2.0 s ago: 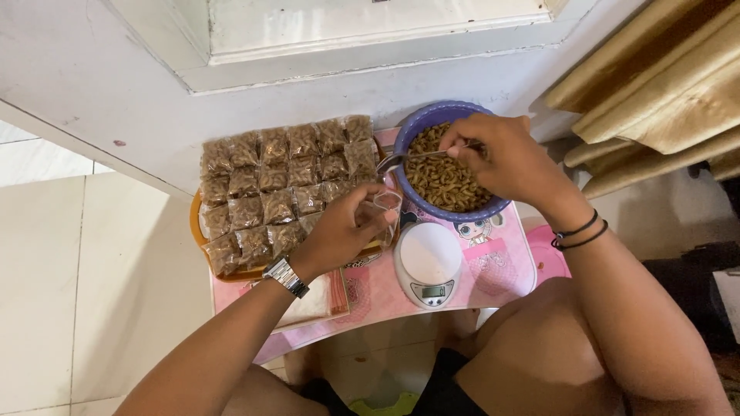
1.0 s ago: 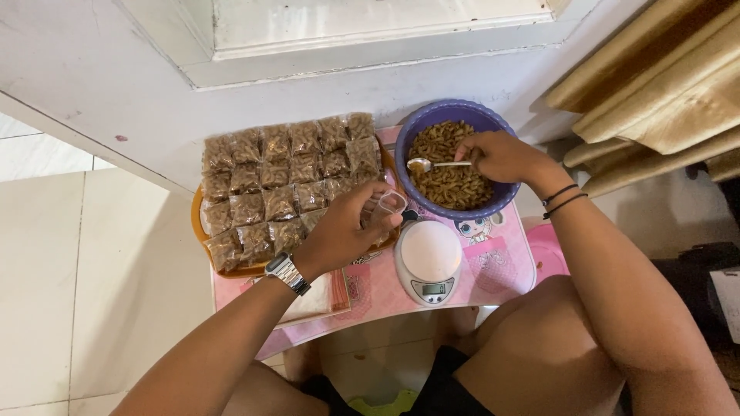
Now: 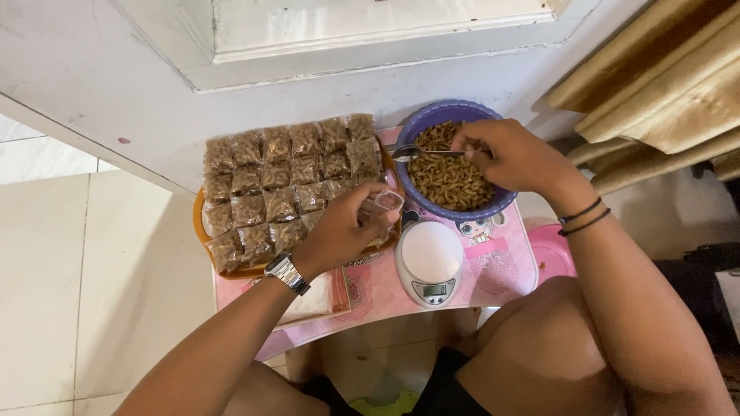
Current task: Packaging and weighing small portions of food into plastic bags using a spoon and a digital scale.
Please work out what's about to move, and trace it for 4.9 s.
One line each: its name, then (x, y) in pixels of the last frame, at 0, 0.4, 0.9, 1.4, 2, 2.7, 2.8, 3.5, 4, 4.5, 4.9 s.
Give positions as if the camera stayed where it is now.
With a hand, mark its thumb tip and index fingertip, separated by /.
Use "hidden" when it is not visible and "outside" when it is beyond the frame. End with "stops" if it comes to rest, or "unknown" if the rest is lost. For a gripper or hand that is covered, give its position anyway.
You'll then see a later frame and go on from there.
metal spoon: (432, 153) (447, 169) (447, 167) (444, 163) (432, 189) (448, 156) (453, 157) (450, 177) (451, 172) (450, 176) (446, 167)
left hand: (395, 215)/(392, 193) (399, 217)/(391, 193) (395, 220)/(390, 196) stops
right hand: (463, 154)/(457, 156) (479, 167)/(457, 159) (476, 163)/(465, 168) (478, 159)/(466, 162) (458, 181)/(452, 182) (480, 153)/(458, 144) (487, 160)/(462, 141) (478, 174)/(463, 174) (474, 166)/(461, 166) (475, 170)/(463, 172) (473, 160)/(464, 164)

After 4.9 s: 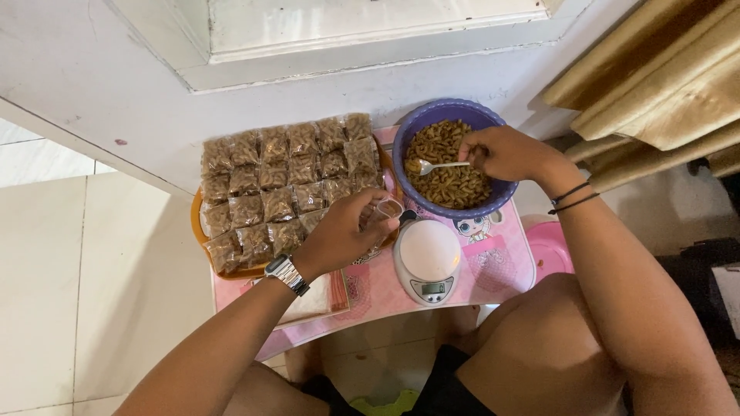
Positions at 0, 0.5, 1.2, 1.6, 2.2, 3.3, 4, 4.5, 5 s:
metal spoon: (444, 165) (425, 181) (444, 165) (445, 166) (446, 166) (424, 162) (447, 172) (446, 155) (433, 190)
right hand: (470, 157)/(462, 162) (455, 176)/(450, 176) (471, 167)/(453, 163) (471, 166)/(454, 164) (474, 162)/(455, 159) (459, 170)/(441, 162) (479, 168)/(456, 161) (480, 153)/(466, 155) (467, 184)/(444, 182)

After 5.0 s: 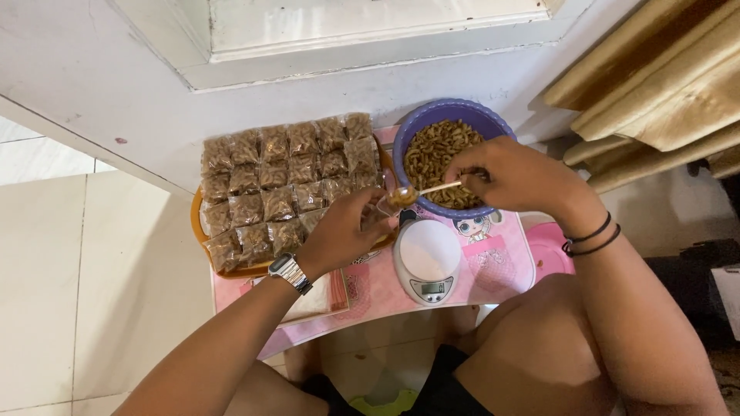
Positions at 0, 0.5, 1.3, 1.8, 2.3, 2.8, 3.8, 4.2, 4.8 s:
metal spoon: (432, 190) (425, 179) (414, 167) (411, 166) (456, 135) (444, 162) (416, 178) (436, 149) (449, 165)
small clear zip bag of snacks: (379, 213) (381, 213) (373, 198) (374, 198) (378, 199) (375, 196) (380, 206) stops
left hand: (397, 223)/(390, 197) (402, 221)/(391, 199) (387, 203)/(385, 180) (381, 198)/(395, 186) (383, 204)/(387, 188) (389, 202)/(385, 190) (396, 216)/(384, 203) (403, 215)/(386, 197) (402, 220)/(387, 201)
right hand: (467, 184)/(444, 182) (459, 175)/(455, 179) (474, 152)/(441, 162) (463, 153)/(434, 160) (486, 148)/(470, 135) (467, 156)/(454, 153) (438, 174)/(431, 165) (465, 141)/(468, 144) (468, 155)/(460, 157)

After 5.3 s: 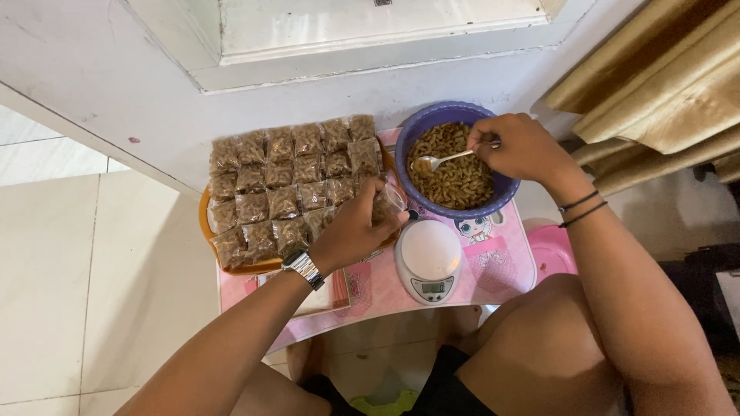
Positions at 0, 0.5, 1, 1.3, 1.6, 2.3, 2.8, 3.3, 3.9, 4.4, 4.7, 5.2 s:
metal spoon: (450, 158) (428, 181) (457, 154) (447, 170) (473, 177) stops
small clear zip bag of snacks: (388, 205) (393, 206) (377, 195) (376, 187) (385, 199) (390, 207) (398, 211) (408, 219) (429, 232) (431, 239) stops
left hand: (403, 219)/(388, 199) (413, 213)/(398, 200) (396, 195)/(379, 188) (382, 185)/(375, 178) (369, 177)/(380, 186) (379, 179)/(378, 198) (385, 186)/(384, 201) (409, 261)/(406, 267) (390, 389)/(379, 388) (385, 415)/(373, 410) (406, 407)/(395, 400) (414, 396)/(398, 383)
right hand: (476, 146)/(471, 151) (448, 174)/(442, 173) (483, 151)/(477, 150) (466, 178)/(465, 170) (419, 161)/(414, 160) (388, 190)/(385, 181) (392, 180)/(394, 184) (407, 198)/(409, 202) (451, 228)/(444, 221) (465, 235)/(450, 226) (457, 237)/(448, 232) (436, 221)/(438, 221)

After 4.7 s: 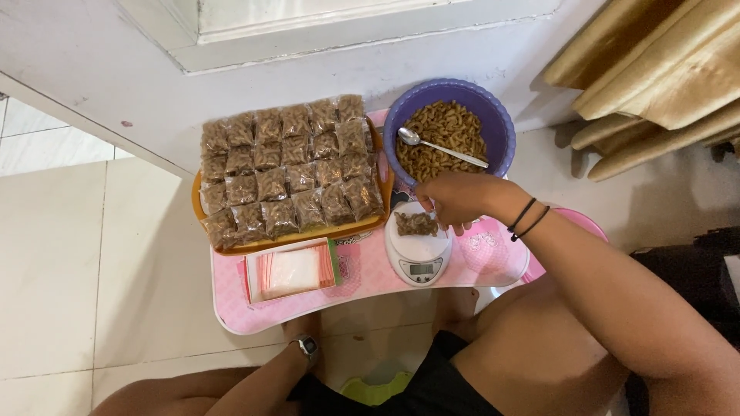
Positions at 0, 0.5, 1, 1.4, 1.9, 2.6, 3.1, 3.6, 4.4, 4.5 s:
small clear zip bag of snacks: (415, 223) (415, 223) (415, 223) (415, 223) (414, 224) (392, 220) (355, 196) (359, 185) stops
left hand: (399, 390)/(388, 383) (398, 378)/(384, 365) (379, 240)/(386, 215) (370, 234)/(377, 208) (363, 230)/(369, 205) (356, 226)/(359, 204) (374, 226)/(355, 160) (374, 196)/(357, 181) (381, 199)/(359, 177) (378, 200)/(361, 175)
right hand: (442, 220)/(434, 215) (417, 204)/(421, 203) (407, 206)/(410, 203) (408, 206)/(411, 203) (413, 212)/(414, 207) (408, 229)/(407, 212) (366, 204)/(364, 177) (360, 177)/(357, 168) (361, 154)/(367, 168) (360, 180)/(360, 177)

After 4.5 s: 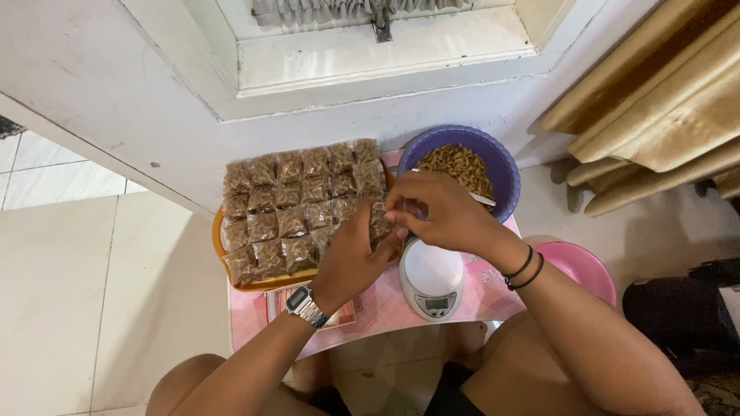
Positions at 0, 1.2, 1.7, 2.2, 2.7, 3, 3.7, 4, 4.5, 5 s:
metal spoon: (475, 196) (475, 196) (475, 196) (439, 185) (444, 186) (438, 173) (427, 175) (424, 178) (427, 178) (471, 143)
left hand: (404, 233)/(385, 210) (379, 213)/(385, 228) (418, 253)/(388, 198) (396, 228)/(379, 204) (396, 230)/(392, 210) (396, 234)/(385, 217) (402, 233)/(382, 212) (402, 232)/(382, 211) (401, 231)/(380, 207) (402, 238)/(384, 215)
right hand: (389, 215)/(388, 212) (386, 208)/(390, 211) (387, 218)/(391, 206) (449, 184)/(452, 186) (471, 190)/(476, 199) (464, 167)/(468, 174) (447, 150)/(439, 165) (438, 151)/(432, 167) (449, 141)/(443, 159) (499, 109)/(491, 125)

